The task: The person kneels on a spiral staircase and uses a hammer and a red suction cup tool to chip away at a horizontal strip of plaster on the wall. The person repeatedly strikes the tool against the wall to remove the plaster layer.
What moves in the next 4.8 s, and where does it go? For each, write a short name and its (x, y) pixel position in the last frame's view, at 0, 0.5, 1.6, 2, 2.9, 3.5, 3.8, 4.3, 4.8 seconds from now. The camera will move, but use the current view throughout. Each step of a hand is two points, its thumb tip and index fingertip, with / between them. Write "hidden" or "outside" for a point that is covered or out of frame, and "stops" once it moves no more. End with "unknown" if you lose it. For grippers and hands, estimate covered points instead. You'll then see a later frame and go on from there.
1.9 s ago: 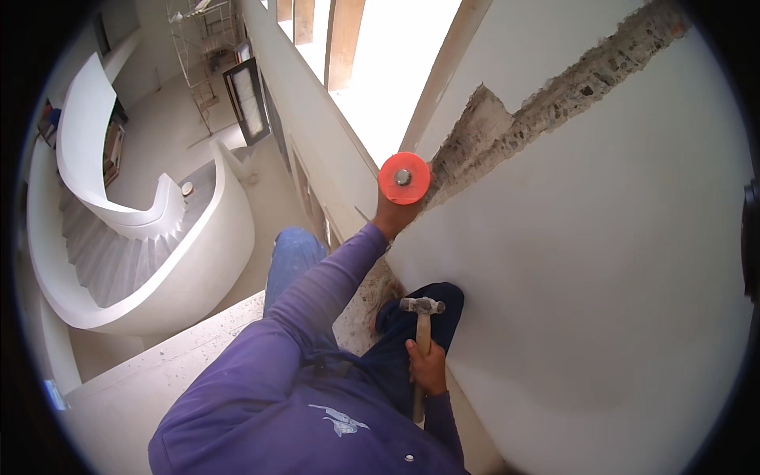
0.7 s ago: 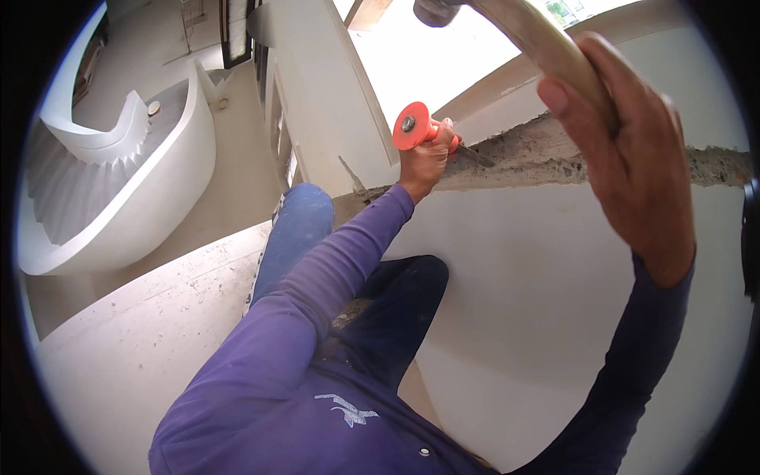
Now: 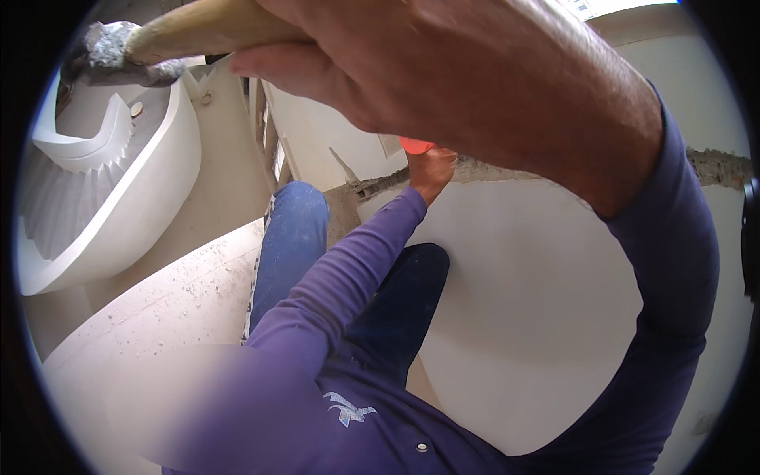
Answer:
chisel with red hand guard: (417, 145) hidden (444, 150) (440, 164) (479, 125) (487, 147) (491, 141) (490, 136) (492, 135)
wooden-handled ball-peen hammer: (220, 30) (312, 106) (461, 132) (480, 178) (528, 302) (540, 197) (536, 198) (550, 196) (587, 187)
left hand: (454, 139)/(453, 137) (450, 150)/(439, 135) (477, 152)/(464, 142) (469, 154)/(457, 140) (485, 146)/(491, 134) (499, 164)/(502, 150) (499, 164)/(507, 145) (497, 155)/(502, 142) (497, 149)/(500, 137)
right hand: (340, 88)/(336, 59) (374, 156)/(383, 115) (499, 158)/(512, 141) (496, 192)/(505, 176) (513, 308)/(506, 316) (536, 215)/(554, 221) (533, 211)/(547, 214) (546, 213)/(562, 220) (570, 191)/(589, 206)

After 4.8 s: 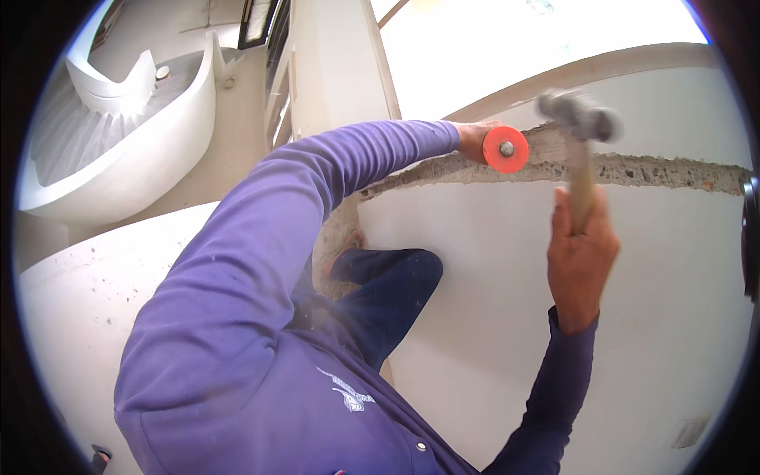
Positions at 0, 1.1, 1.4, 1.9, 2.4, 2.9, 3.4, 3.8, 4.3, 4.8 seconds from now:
chisel with red hand guard: (506, 150) (518, 151) (514, 150) (478, 106) (467, 80) hidden hidden hidden (472, 121) (511, 130)
wooden-handled ball-peen hammer: (579, 184) (567, 205) (559, 259) (445, 273) (464, 281) (397, 287) (405, 294) (406, 293) (401, 299) (420, 299)
left hand: (507, 162)/(512, 153) (518, 168)/(525, 158) (513, 166)/(520, 155) (493, 128)/(495, 121) (487, 102)/(480, 99) (517, 153)/(511, 147) (527, 171)/(521, 164) (510, 155)/(505, 149) (494, 142)/(483, 140) (534, 154)/(525, 148)
right hand: (564, 184)/(580, 204) (549, 204)/(560, 212) (533, 257)/(534, 264) (430, 274)/(441, 272) (447, 294)/(440, 294) (384, 300)/(390, 303) (395, 303)/(396, 305) (396, 306)/(395, 311) (397, 312)/(398, 322) (413, 312)/(412, 320)

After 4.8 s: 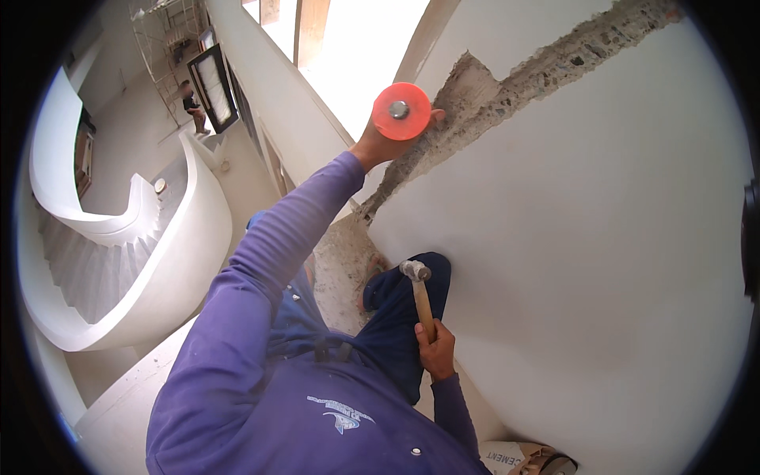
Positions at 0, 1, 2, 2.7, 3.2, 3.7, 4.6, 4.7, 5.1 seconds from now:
chisel with red hand guard: (401, 112) (432, 111) (444, 103) (453, 115) (410, 103) (412, 121) (411, 117) (415, 115) (418, 108)
wooden-handled ball-peen hammer: (423, 309) (634, 241) (661, 255) (474, 151) (675, 256) (476, 59) (499, 113) (522, 130) (596, 56)
left hand: (438, 118)/(431, 117) (439, 120)/(435, 115) (451, 121)/(447, 109) (456, 123)/(455, 113) (428, 116)/(419, 109) (424, 133)/(418, 124) (424, 126)/(419, 118) (426, 123)/(421, 115) (428, 121)/(421, 117)
right hand: (417, 325)/(425, 331) (525, 255)/(517, 259) (554, 257)/(540, 242) (475, 191)/(499, 210) (581, 295)/(560, 272) (421, 199)/(452, 192) (410, 197)/(449, 200) (414, 206)/(453, 209) (459, 180)/(495, 209)

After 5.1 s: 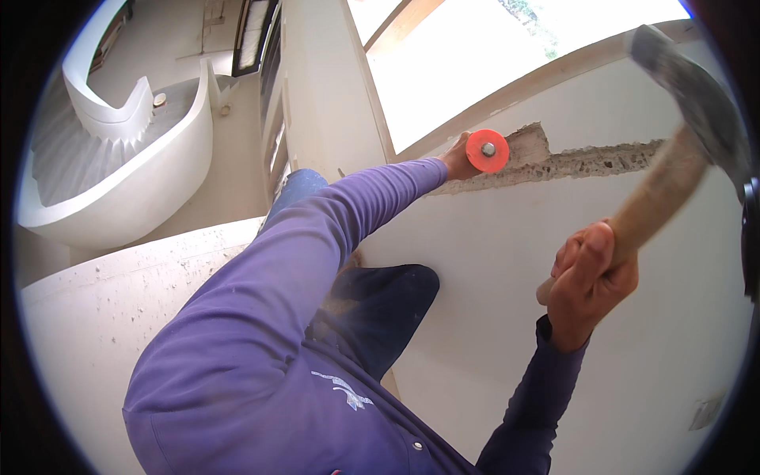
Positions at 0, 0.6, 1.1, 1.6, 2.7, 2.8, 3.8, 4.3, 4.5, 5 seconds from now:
chisel with red hand guard: (487, 151) (500, 154) (506, 157) (490, 154) (494, 149) (492, 147) (508, 144) stops
wooden-handled ball-peen hammer: (651, 204) (621, 236) (596, 226) (518, 261) (607, 250) (622, 247) (694, 251) (691, 253) (633, 233) (651, 260)
left hand: (489, 164)/(486, 158) (501, 167)/(496, 160) (504, 165)/(503, 156) (496, 173)/(501, 161) (496, 166)/(499, 160) (495, 165)/(498, 159) (507, 162)/(504, 150) (504, 158)/(505, 148) (508, 163)/(508, 152) (504, 163)/(503, 154)
right hand: (588, 221)/(581, 241) (557, 229)/(557, 244) (560, 230)/(559, 244) (490, 276)/(484, 279) (548, 263)/(527, 270) (567, 255)/(545, 262) (678, 233)/(645, 244) (690, 257)/(646, 257) (591, 243)/(579, 244) (590, 241)/(577, 251)

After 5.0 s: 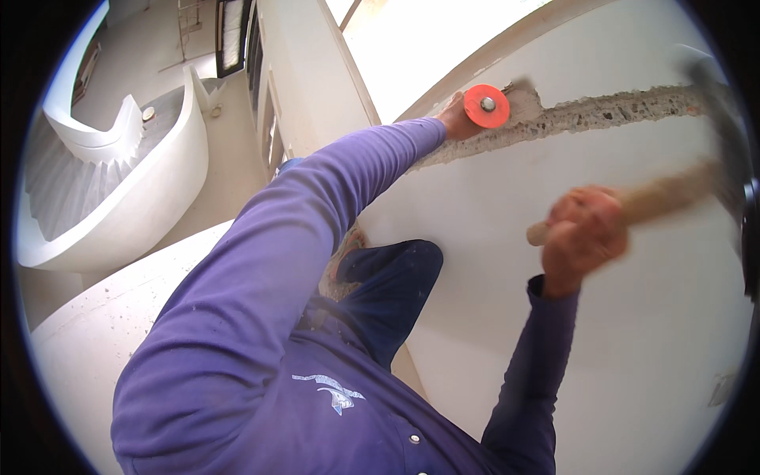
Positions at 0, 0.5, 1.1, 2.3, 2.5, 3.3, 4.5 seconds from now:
chisel with red hand guard: (487, 106) (482, 103) (489, 110) (479, 108) (472, 97) (492, 103) (449, 110)
wooden-handled ball-peen hammer: (651, 202) (665, 203) (522, 155) (545, 137) (703, 281) (547, 134) (518, 237)
left hand: (489, 122)/(487, 113) (485, 120)/(482, 113) (497, 120)/(492, 115) (480, 117)/(472, 111) (479, 119)/(470, 111) (494, 115)/(487, 108) (470, 122)/(466, 119)
right hand: (581, 186)/(571, 199) (581, 173)/(570, 189) (527, 178)/(533, 197) (537, 167)/(536, 195) (679, 225)/(629, 227) (545, 151)/(551, 186) (497, 244)/(496, 253)

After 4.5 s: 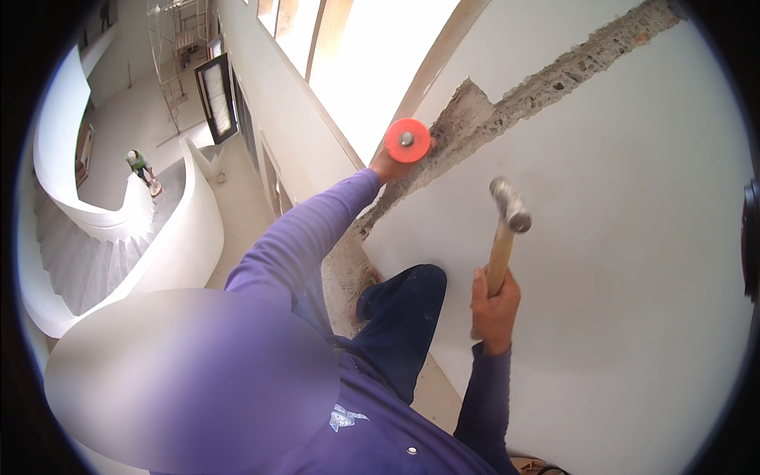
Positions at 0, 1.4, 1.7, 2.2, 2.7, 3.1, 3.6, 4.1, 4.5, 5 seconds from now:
chisel with red hand guard: (407, 140) (364, 295) (368, 298) (372, 293) (375, 290) (382, 261) (409, 175) (406, 127) (403, 134) (399, 147)
wooden-handled ball-peen hammer: (499, 259) (410, 314) (414, 316) (418, 314) (422, 313) (421, 313) (417, 310) (410, 305) (410, 305) (421, 245)
left hand: (431, 146)/(427, 144) (363, 294)/(358, 293) (365, 296)/(361, 295) (368, 291)/(363, 291) (369, 287)/(366, 288) (384, 269)/(382, 262) (431, 183)/(438, 164) (432, 122)/(430, 122) (426, 130)/(427, 136) (423, 142)/(420, 150)
right hand: (476, 272)/(479, 281) (399, 322)/(406, 341) (401, 324)/(408, 342) (405, 325)/(411, 343) (407, 324)/(413, 344) (406, 323)/(411, 343) (404, 318)/(407, 335) (400, 315)/(401, 333) (401, 314)/(401, 330) (410, 263)/(427, 243)

